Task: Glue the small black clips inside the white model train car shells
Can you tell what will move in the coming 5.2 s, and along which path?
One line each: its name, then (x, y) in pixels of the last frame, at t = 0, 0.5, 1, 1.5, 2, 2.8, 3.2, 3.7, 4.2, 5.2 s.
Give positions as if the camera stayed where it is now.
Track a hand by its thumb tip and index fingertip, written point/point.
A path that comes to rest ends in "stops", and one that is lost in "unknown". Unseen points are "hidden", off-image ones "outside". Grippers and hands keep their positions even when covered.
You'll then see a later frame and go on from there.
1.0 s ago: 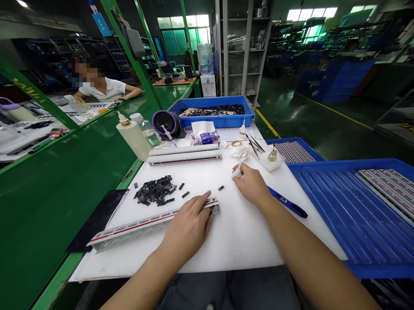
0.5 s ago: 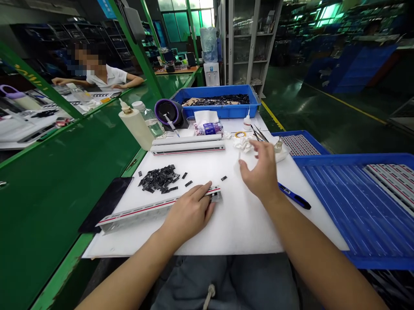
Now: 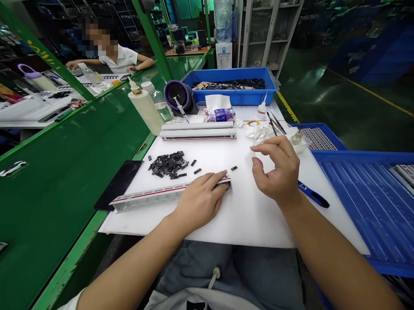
small black clip: (197, 171) (197, 171) (197, 171) hidden hidden (223, 165) (224, 168) hidden hidden hidden
left hand: (223, 193)/(227, 187) (223, 191)/(229, 188) (223, 190)/(230, 187) (221, 187)/(223, 189) (224, 183)/(220, 187) (225, 163)/(225, 166) (220, 168)/(224, 163) (220, 184)/(226, 181) (220, 179)/(224, 181) (223, 188)/(226, 181)
right hand: (257, 160)/(251, 152) (255, 157)/(248, 153) (243, 190)/(235, 194) (242, 183)/(240, 186) (237, 190)/(233, 176) (230, 184)/(222, 177) (228, 177)/(221, 174) (228, 175)/(219, 168) (229, 175)/(220, 169) (229, 176)/(222, 175)

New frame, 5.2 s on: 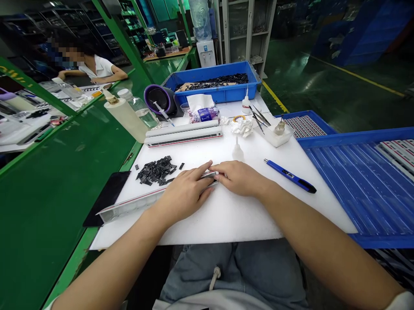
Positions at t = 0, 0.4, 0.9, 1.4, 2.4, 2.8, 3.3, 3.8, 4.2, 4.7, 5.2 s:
small white glue bottle: (237, 152) (237, 152) (236, 150) (235, 148) (237, 164) (233, 165) stops
right hand: (217, 176)/(210, 175) (219, 176)/(211, 177) (228, 159)/(229, 158) (233, 154)/(234, 142) (219, 163)/(223, 169) (217, 164)/(220, 172) stops

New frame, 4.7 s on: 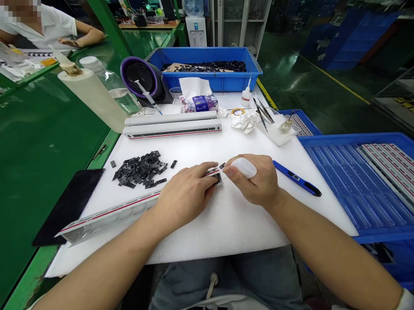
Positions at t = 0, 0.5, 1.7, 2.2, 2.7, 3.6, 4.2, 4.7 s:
small white glue bottle: (243, 168) (243, 168) (244, 136) (236, 144) stops
thin applicator stick: hidden hidden hidden hidden (288, 117) (221, 172) (326, 101) hidden
right hand: (225, 168)/(228, 178) (226, 168)/(229, 178) (241, 140)/(243, 130) (257, 131)/(263, 115) (298, 109)/(297, 114) (221, 168)/(223, 172) (325, 100)/(320, 104) (269, 129)/(269, 121)

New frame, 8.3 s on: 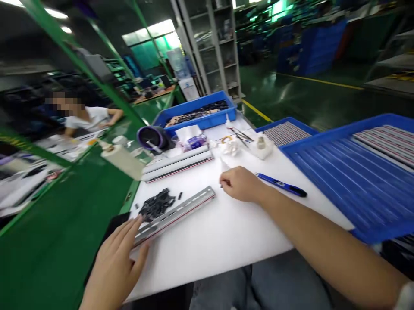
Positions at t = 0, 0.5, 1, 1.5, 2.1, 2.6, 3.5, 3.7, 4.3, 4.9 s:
white train car shell with red stripe: (173, 216) (167, 226) (182, 228) (173, 237) (189, 223) stops
small white glue bottle: (224, 166) (224, 166) (224, 166) (224, 166) (224, 166) (224, 166) (128, 190) (127, 216) (131, 251) (132, 249)
small black clip: hidden hidden (223, 205) (198, 221) (227, 204) (229, 206) (216, 214) (213, 216) (210, 217) (209, 218)
small black clip: (221, 186) (225, 191) (185, 226) (130, 276) hidden hidden hidden hidden hidden hidden
left hand: (149, 245)/(146, 221) (121, 257)/(120, 235) (142, 263)/(126, 239) (139, 276)/(124, 253) (132, 269)/(148, 250) (142, 262)/(148, 257) (156, 251)/(150, 255) (157, 251)/(149, 255) (156, 251)/(152, 249) (156, 250)/(150, 250)
right hand: (226, 184)/(222, 188) (230, 188)/(228, 194) (141, 275)/(138, 279) (142, 277)/(131, 278) (196, 227)/(185, 216) (196, 230)/(182, 223) (129, 194)/(131, 175) (126, 215)/(128, 213) (118, 256)/(132, 256) (118, 255)/(137, 258)

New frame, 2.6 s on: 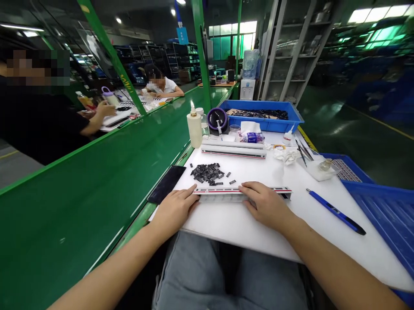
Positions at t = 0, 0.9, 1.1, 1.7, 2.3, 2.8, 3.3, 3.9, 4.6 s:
small white glue bottle: (278, 171) (235, 144) (225, 161) (217, 187) (215, 187) (216, 186) (217, 186) (218, 186) (283, 144)
small black clip: (285, 196) (275, 196) (273, 196) (271, 195) (270, 195) (270, 195) (272, 195) (273, 196) hidden
left hand: (198, 201)/(198, 200) (208, 199)/(199, 200) (208, 200)/(200, 200) (208, 199)/(203, 197) (209, 198)/(202, 197) stops
right hand: (247, 200)/(238, 190) (236, 146)/(232, 135) (220, 160)/(215, 161) (202, 185)/(204, 191) (200, 184)/(205, 194) (200, 184)/(205, 194) (200, 183)/(206, 193) (200, 183)/(206, 193) (277, 140)/(266, 141)

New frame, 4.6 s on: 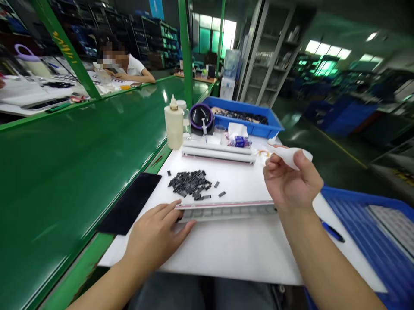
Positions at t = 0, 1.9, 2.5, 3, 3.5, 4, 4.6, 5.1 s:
small white glue bottle: (291, 157) (265, 182) stops
thin applicator stick: hidden hidden (184, 224) (182, 224) (324, 162) (324, 165) (313, 167) hidden
right hand: (290, 154)/(274, 153) (340, 173)/(345, 184) (190, 219)/(192, 224) (192, 220)/(193, 224) (337, 154)/(340, 162) (330, 158)/(330, 166) (316, 162)/(319, 170) (269, 218)/(265, 197)

